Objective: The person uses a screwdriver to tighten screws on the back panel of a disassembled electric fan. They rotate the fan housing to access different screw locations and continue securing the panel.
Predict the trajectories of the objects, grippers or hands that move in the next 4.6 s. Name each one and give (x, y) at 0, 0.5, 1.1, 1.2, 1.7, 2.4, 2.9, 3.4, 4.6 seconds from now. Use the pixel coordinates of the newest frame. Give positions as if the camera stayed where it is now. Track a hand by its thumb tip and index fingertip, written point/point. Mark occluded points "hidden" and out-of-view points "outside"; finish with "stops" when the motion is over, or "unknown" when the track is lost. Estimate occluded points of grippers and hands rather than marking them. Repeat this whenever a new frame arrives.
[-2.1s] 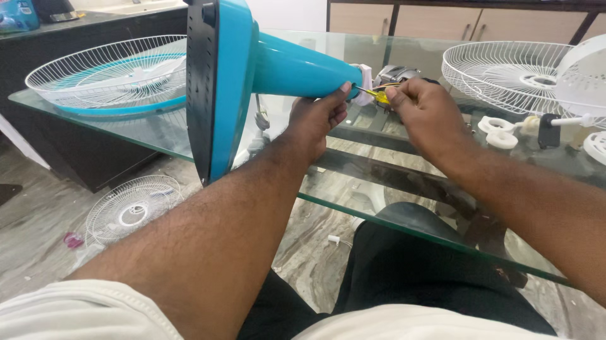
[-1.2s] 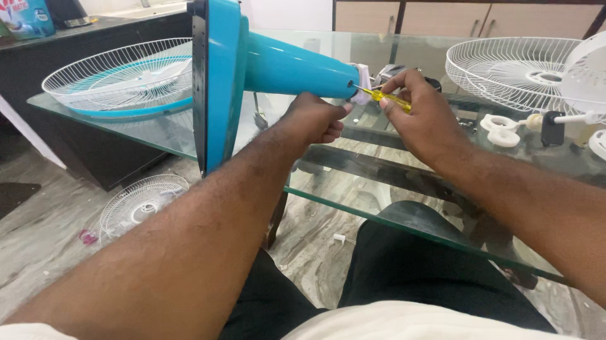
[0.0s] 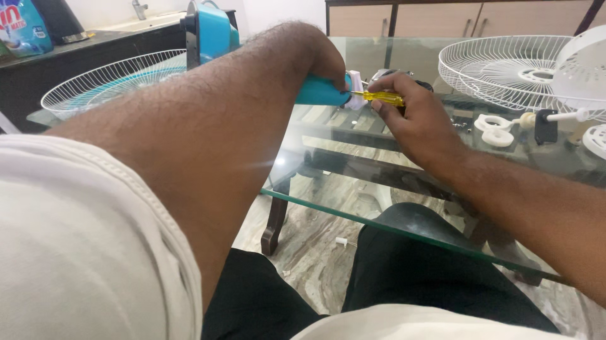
yellow screwdriver: (377, 96) (374, 98) (374, 98) (374, 102) (378, 105) (376, 113) stops
left hand: (339, 92)/(325, 72) (340, 93)/(327, 77) (340, 91)/(327, 76) (343, 94)/(328, 78) (334, 99)/(323, 79) (332, 111)/(325, 86) (332, 112)/(327, 85) stops
right hand: (371, 103)/(373, 92) (382, 97)/(384, 103) (375, 96)/(380, 98) (382, 93)/(382, 105) (371, 107)/(380, 113) (386, 105)/(367, 128) (378, 106)/(367, 131) (368, 112)/(370, 122) (367, 120)/(371, 120)

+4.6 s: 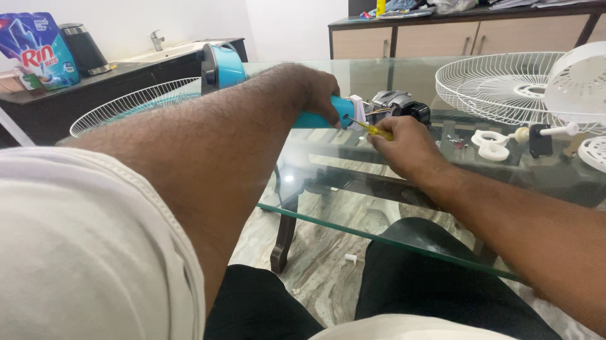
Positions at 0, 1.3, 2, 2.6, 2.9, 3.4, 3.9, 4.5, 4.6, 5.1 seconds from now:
turquoise fan stand with black base plate: (235, 74) (240, 74) (241, 79) stops
right hand: (368, 136)/(373, 136) (361, 131)/(366, 129) (363, 133)/(371, 134) (359, 132)/(363, 140) (367, 124)/(355, 138) (358, 136)/(359, 145) (364, 127)/(359, 142) (368, 123)/(356, 138) (363, 126)/(357, 138) (369, 123)/(353, 132)

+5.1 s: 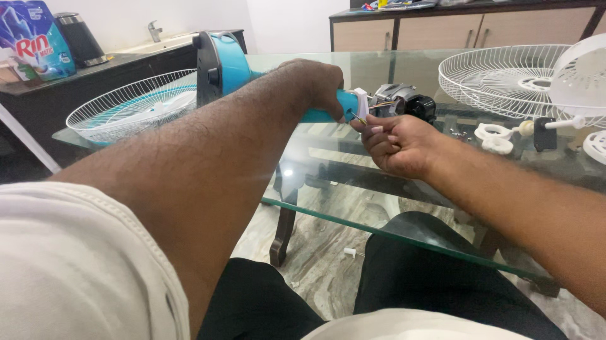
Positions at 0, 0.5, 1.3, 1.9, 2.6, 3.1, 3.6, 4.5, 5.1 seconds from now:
yellow screwdriver: (366, 126) (365, 121) (365, 121) (366, 121) (366, 124) (367, 125) (369, 122) (367, 120) (376, 135)
right hand: (369, 116)/(353, 125) (367, 125)/(368, 127) (366, 123)/(369, 133) (363, 126)/(370, 134) (354, 126)/(363, 135) (370, 119)/(358, 133) (365, 125)/(368, 134) (368, 122)/(372, 130) (363, 124)/(366, 132)

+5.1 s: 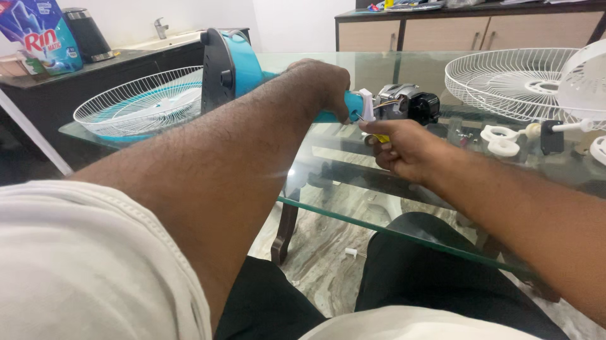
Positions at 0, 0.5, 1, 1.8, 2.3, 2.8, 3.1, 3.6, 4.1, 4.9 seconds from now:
yellow screwdriver: (380, 136) (370, 122) (371, 125) (376, 132) (370, 126) (378, 134) (370, 126) (372, 131) (373, 124) (370, 125)
right hand: (367, 124)/(370, 132) (367, 121)/(367, 135) (365, 129)/(371, 131) (379, 116)/(364, 137) (367, 130)/(367, 140) (369, 130)/(372, 135) (368, 129)/(372, 141) (362, 134)/(369, 141) (380, 116)/(366, 132) (372, 118)/(362, 133)

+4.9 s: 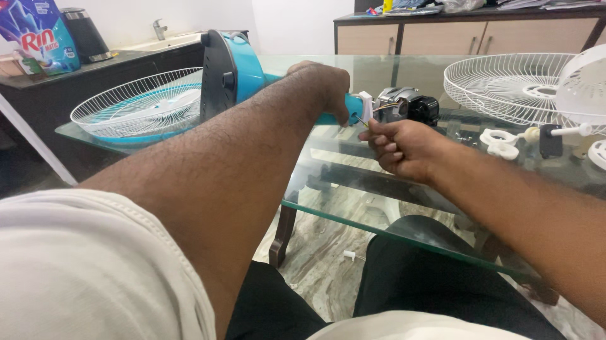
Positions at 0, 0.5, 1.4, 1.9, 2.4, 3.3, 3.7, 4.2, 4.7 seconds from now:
yellow screwdriver: (370, 128) (369, 128) (370, 125) (377, 135) (369, 130) (369, 130) (379, 139) stops
right hand: (373, 121)/(362, 136) (368, 128)/(363, 138) (372, 130)/(380, 139) (373, 125)/(365, 142) (371, 122)/(366, 139) (373, 124)/(363, 138) (368, 124)/(368, 136) (373, 123)/(374, 131) (367, 125)/(369, 133)

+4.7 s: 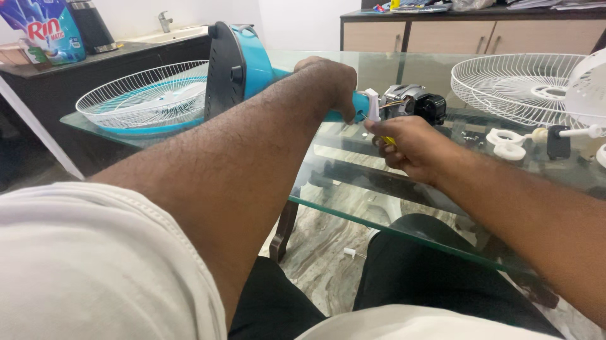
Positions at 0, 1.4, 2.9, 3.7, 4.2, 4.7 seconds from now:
turquoise fan stand with black base plate: (260, 76) (253, 76) (289, 187) (288, 186) (287, 190) (276, 151)
yellow screwdriver: (384, 137) (378, 133) (423, 112) (428, 106) stops
grey and black fan motor: (414, 102) (414, 102) (398, 109) stops
left hand: (344, 127)/(341, 99) (338, 127)/(335, 99) (318, 130)/(320, 108) (176, 126)/(210, 127) (244, 222)/(263, 215) (215, 173)/(260, 172)
right hand: (370, 123)/(373, 132) (381, 122)/(363, 128) (405, 112)/(417, 105) (407, 105)/(414, 108) (408, 106)/(413, 109) (414, 105)/(418, 97)

